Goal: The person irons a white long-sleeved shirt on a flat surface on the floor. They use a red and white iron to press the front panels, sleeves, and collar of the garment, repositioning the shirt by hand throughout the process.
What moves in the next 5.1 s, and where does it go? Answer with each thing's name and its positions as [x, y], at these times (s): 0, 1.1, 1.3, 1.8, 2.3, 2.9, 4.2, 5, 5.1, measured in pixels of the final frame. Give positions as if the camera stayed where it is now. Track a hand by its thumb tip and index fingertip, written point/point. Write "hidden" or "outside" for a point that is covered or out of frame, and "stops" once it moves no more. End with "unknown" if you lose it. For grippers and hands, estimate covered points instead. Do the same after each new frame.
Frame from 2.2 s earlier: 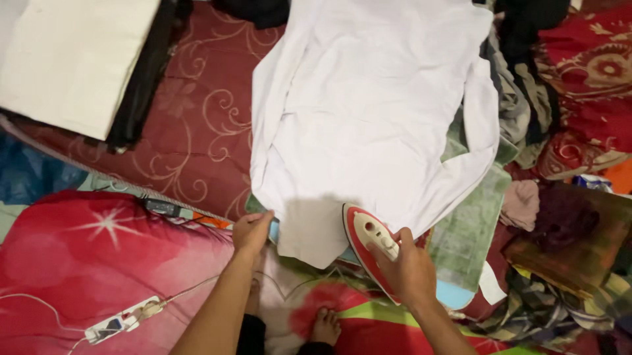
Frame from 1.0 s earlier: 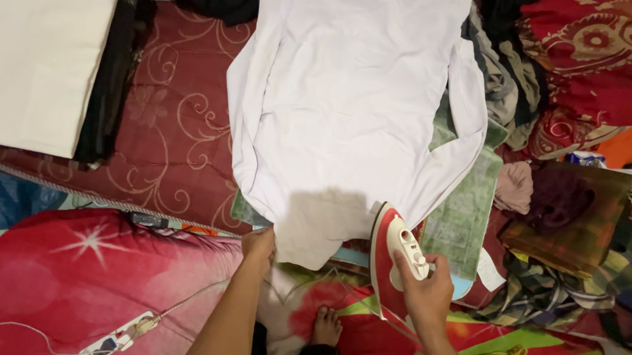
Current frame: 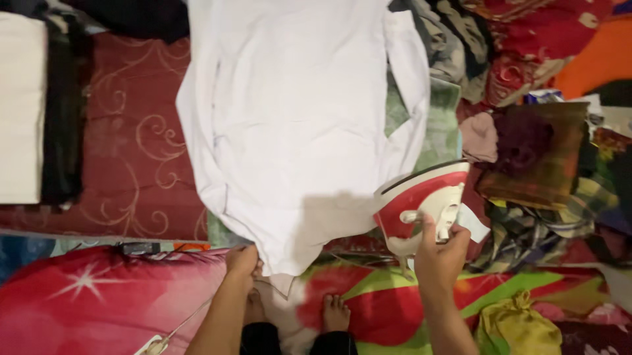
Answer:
white long-sleeved shirt: [299, 120] [299, 111] [298, 106] [300, 97] [306, 99] [293, 101] stops
red and white iron: [425, 209] [452, 217] [452, 217] [452, 217] [457, 222] [286, 227] [309, 227] [340, 230] [359, 232]
left hand: [258, 246]/[260, 248] [228, 202]/[215, 206] [220, 190]/[219, 190] [246, 197]/[227, 193] [265, 222]/[257, 220] [227, 237]/[229, 238] [231, 232]/[231, 234] [238, 226]/[232, 227] [249, 222]/[240, 223]
right hand: [426, 217]/[445, 224] [349, 220]/[353, 228] [350, 202]/[354, 201] [351, 210]/[353, 219] [447, 219]/[474, 230] [262, 235]/[272, 219] [286, 234]/[296, 216] [319, 234]/[332, 214] [340, 236]/[352, 216]

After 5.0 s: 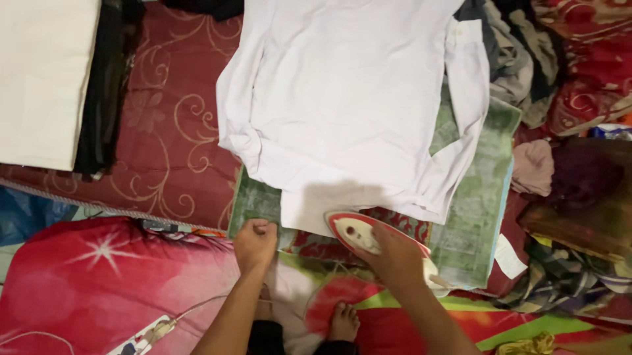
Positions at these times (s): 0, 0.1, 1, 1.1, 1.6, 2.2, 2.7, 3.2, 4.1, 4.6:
white long-sleeved shirt: [350, 99] [350, 99] [367, 108] [363, 110] [356, 111] [353, 112] [353, 106] [348, 104] [346, 110] [343, 111]
red and white iron: [377, 245] [399, 251] [506, 264] [507, 266] [504, 265] [511, 263] [383, 237] [376, 215] [372, 230] [378, 235]
left hand: [271, 224]/[265, 223] [283, 221]/[273, 221] [303, 243]/[301, 238] [294, 254]/[293, 248] [307, 277]/[299, 260] [299, 281]/[282, 271] [281, 248]/[243, 239] [251, 217]/[226, 219] [318, 265]/[310, 263] [320, 271]/[323, 276]
right hand: [357, 248]/[374, 229] [380, 255]/[396, 235] [489, 275]/[516, 289] [488, 275]/[518, 289] [486, 276]/[520, 284] [495, 275]/[522, 280] [377, 249]/[386, 226] [365, 219]/[377, 198] [351, 245]/[364, 223] [361, 251]/[366, 226]

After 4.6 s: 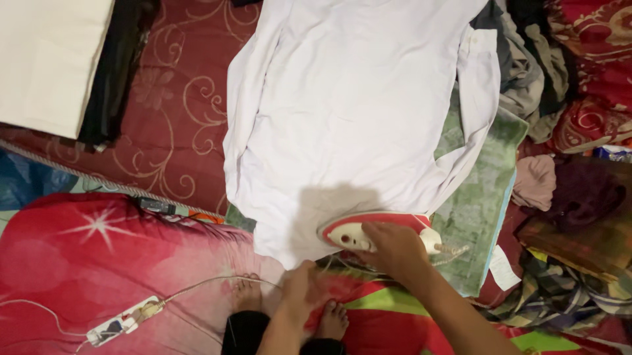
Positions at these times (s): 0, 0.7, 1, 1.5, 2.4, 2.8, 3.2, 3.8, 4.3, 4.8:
white long-sleeved shirt: [353, 106] [355, 96] [357, 96] [367, 93] [361, 95] [359, 98] [357, 95] [353, 96] [350, 95] [341, 92]
red and white iron: [377, 235] [380, 223] [391, 206] [416, 183] [383, 182] [386, 162] [383, 181] [377, 201] [361, 215] [382, 209]
left hand: [314, 267]/[317, 272] [292, 236]/[263, 188] [296, 235]/[258, 187] [301, 219]/[315, 177] [329, 135]/[335, 100] [327, 135]/[339, 103] [319, 153]/[325, 120] [307, 195]/[306, 162] [284, 213]/[285, 181] [285, 216]/[288, 179]
right hand: [359, 250]/[367, 225] [359, 236]/[372, 213] [373, 201]/[397, 200] [402, 163]/[430, 168] [369, 185]/[385, 167] [379, 151]/[399, 149] [370, 187]/[387, 170] [366, 209]/[377, 188] [346, 228]/[358, 209] [373, 200]/[395, 195]

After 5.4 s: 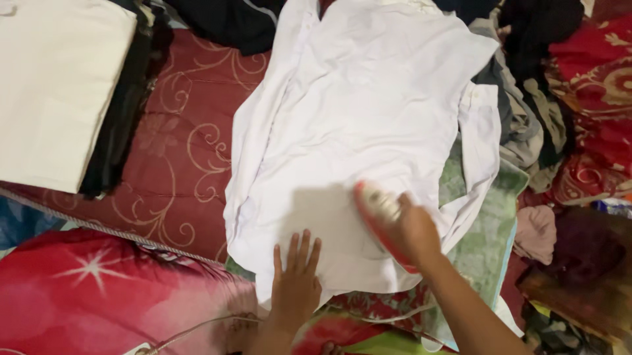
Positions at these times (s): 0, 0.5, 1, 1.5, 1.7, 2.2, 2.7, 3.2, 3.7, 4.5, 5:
white long-sleeved shirt: [357, 148] [360, 142] [366, 144] [366, 142] [363, 140] [366, 136] [368, 137] [364, 140] [358, 140] [373, 153] [376, 156]
red and white iron: [389, 225] [384, 204] [371, 197] [386, 193] [373, 220] [371, 190] [374, 194] [399, 210] [408, 216] [546, 297] [496, 312]
left hand: [316, 279]/[317, 240] [315, 168]/[338, 145] [305, 154]/[327, 136] [321, 148]/[330, 134] [316, 172]/[331, 151] [311, 170]/[326, 148] [304, 169]/[325, 144] [323, 179]/[327, 148] [350, 247]/[351, 206] [360, 282]/[372, 265] [359, 288]/[366, 279]
right hand: [386, 212]/[410, 208] [374, 195]/[396, 193] [363, 188]/[383, 187] [375, 183]/[398, 180] [359, 224]/[376, 211] [361, 184]/[381, 182] [364, 186]/[385, 186] [385, 202]/[409, 202] [402, 202]/[426, 203] [537, 310]/[551, 325] [465, 314]/[495, 333]

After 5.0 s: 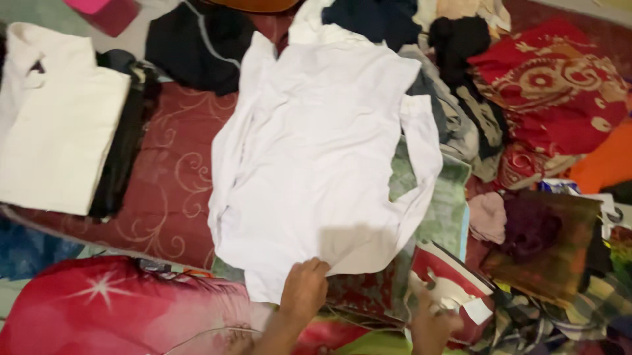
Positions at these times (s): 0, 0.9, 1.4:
red and white iron: [450, 284] [436, 251] [447, 273]
left hand: [321, 279]/[327, 270] [245, 246]/[204, 244] [268, 256]/[261, 252]
right hand: [424, 289]/[454, 303] [427, 259]/[434, 252] [431, 278]/[442, 277]

